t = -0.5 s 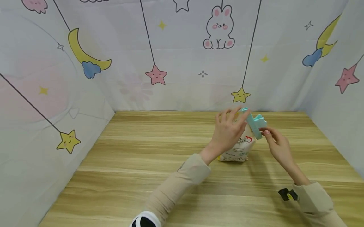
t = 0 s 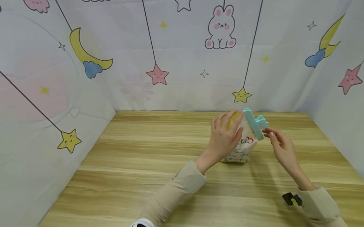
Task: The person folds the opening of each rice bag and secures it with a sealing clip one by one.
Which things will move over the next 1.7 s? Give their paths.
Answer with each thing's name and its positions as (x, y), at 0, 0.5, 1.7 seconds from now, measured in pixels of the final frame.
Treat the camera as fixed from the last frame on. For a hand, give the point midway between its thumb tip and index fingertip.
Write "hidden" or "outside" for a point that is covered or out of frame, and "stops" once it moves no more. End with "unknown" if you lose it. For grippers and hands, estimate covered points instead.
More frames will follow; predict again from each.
left hand: (237, 121) (232, 123) (217, 134)
right hand: (263, 131) (263, 129) (254, 136)

